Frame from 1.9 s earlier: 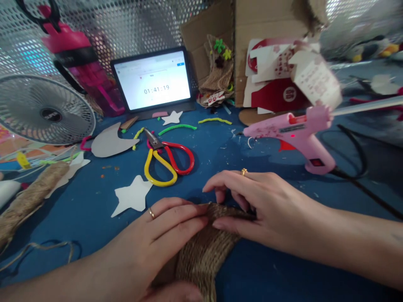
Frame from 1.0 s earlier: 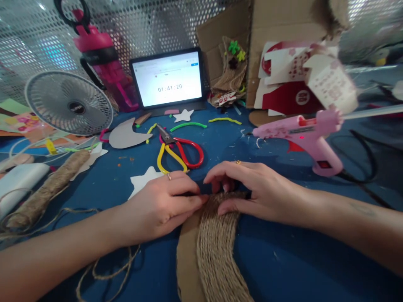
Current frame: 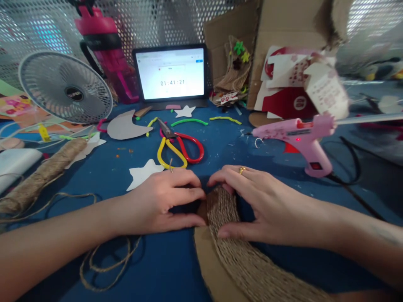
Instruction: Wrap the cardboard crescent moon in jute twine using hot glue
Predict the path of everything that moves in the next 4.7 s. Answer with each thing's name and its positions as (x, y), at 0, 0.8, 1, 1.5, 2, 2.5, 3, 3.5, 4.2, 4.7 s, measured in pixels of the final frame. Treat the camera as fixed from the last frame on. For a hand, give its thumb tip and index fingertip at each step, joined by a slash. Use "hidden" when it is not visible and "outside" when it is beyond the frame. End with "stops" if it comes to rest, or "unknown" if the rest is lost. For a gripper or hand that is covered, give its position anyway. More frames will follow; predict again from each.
loose jute twine strand: (110, 260) (111, 256) (112, 253) (109, 254) (107, 263) (108, 264) (108, 266) (108, 269) (108, 272) (109, 272)
left hand: (205, 223)/(206, 201) (203, 223)/(208, 203) (205, 224)/(210, 205) (209, 224)/(209, 207) (208, 225)/(205, 199) (209, 223)/(206, 201) (208, 221)/(206, 203) (209, 221)/(207, 203) (208, 218)/(199, 214) (209, 220)/(208, 204)
right hand: (217, 234)/(212, 189) (217, 236)/(213, 197) stops

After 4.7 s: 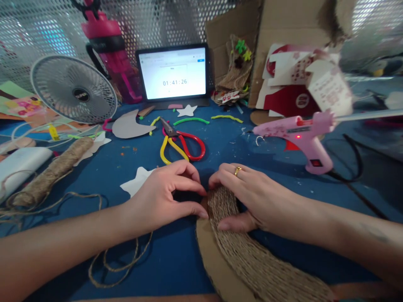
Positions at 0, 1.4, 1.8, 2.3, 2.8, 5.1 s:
loose jute twine strand: (117, 258) (120, 251) (122, 246) (123, 251) (127, 244) (128, 246)
left hand: (210, 214)/(208, 199) (208, 211)/(208, 201) (211, 211)/(209, 205) (202, 192)/(208, 196) (206, 201)/(200, 202) (208, 203)/(205, 205)

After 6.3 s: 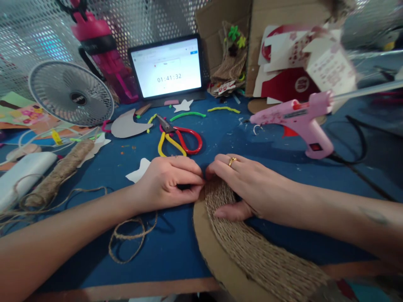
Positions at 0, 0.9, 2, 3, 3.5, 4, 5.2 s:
loose jute twine strand: (129, 236) (129, 237) (128, 237) (124, 236) (123, 235) (119, 239) (123, 239)
left hand: (203, 182)/(206, 187) (199, 182)/(204, 185) (201, 187)/(206, 188) (196, 188)/(199, 193) (187, 183)/(191, 190) (200, 184)/(201, 187) (193, 167)/(195, 170)

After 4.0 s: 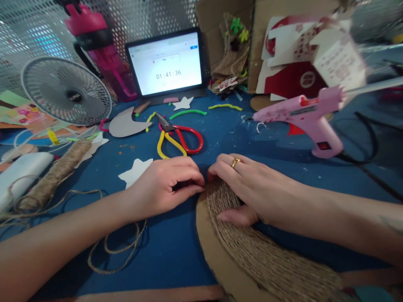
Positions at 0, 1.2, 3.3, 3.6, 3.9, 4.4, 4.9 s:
cardboard crescent moon covered in twine: (239, 252) (241, 252) (238, 254) (238, 254) (236, 250) (228, 251) (218, 234)
loose jute twine strand: (117, 245) (120, 245) (113, 281) (115, 268) (126, 252) (120, 260) (145, 242)
left hand: (201, 185)/(203, 189) (194, 168)/(196, 171) (196, 190)/(207, 182) (181, 173)/(169, 178) (190, 179)/(179, 169) (204, 180)/(201, 166) (203, 179)/(207, 187)

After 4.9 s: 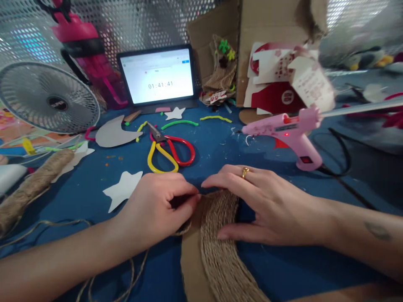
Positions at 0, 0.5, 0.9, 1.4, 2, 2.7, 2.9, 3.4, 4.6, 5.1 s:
loose jute twine strand: (129, 273) (133, 273) (135, 271) (135, 274) (134, 277) (83, 232) stops
left hand: (194, 194)/(199, 203) (196, 199)/(206, 201) (201, 197)/(210, 198) (202, 200)/(205, 203) (203, 200)/(206, 205) (193, 217)/(203, 219) (201, 231)/(205, 225) (225, 285)/(202, 216) (219, 291)/(210, 219) (220, 291)/(210, 218)
right hand: (218, 232)/(207, 187) (218, 206)/(214, 192) (218, 207)/(215, 191) (220, 206)/(217, 197) (221, 206)/(217, 200) (220, 206)/(217, 201) (220, 207)/(217, 200) (219, 206)/(211, 191) (219, 208)/(212, 193) (220, 207)/(214, 196)

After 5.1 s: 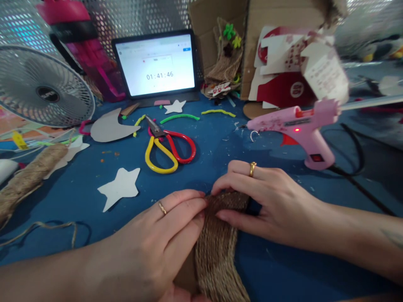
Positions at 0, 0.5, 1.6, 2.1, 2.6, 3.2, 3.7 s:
cardboard crescent moon covered in twine: (209, 260) (208, 261) (208, 265) (209, 273) (214, 276) (217, 288) (216, 284)
loose jute twine strand: (74, 232) (73, 232) (69, 236) (57, 254) (57, 259) (52, 264) (53, 259)
left hand: (222, 301)/(211, 220) outside/(212, 218) outside/(206, 220) outside/(200, 228) outside/(202, 236) outside/(204, 235) outside/(201, 235)
right hand: (222, 208)/(216, 196) (221, 207)/(215, 196) (222, 209)/(215, 197) (219, 210)/(215, 195) (218, 210)/(214, 195) (219, 213)/(199, 197) (217, 210)/(194, 186)

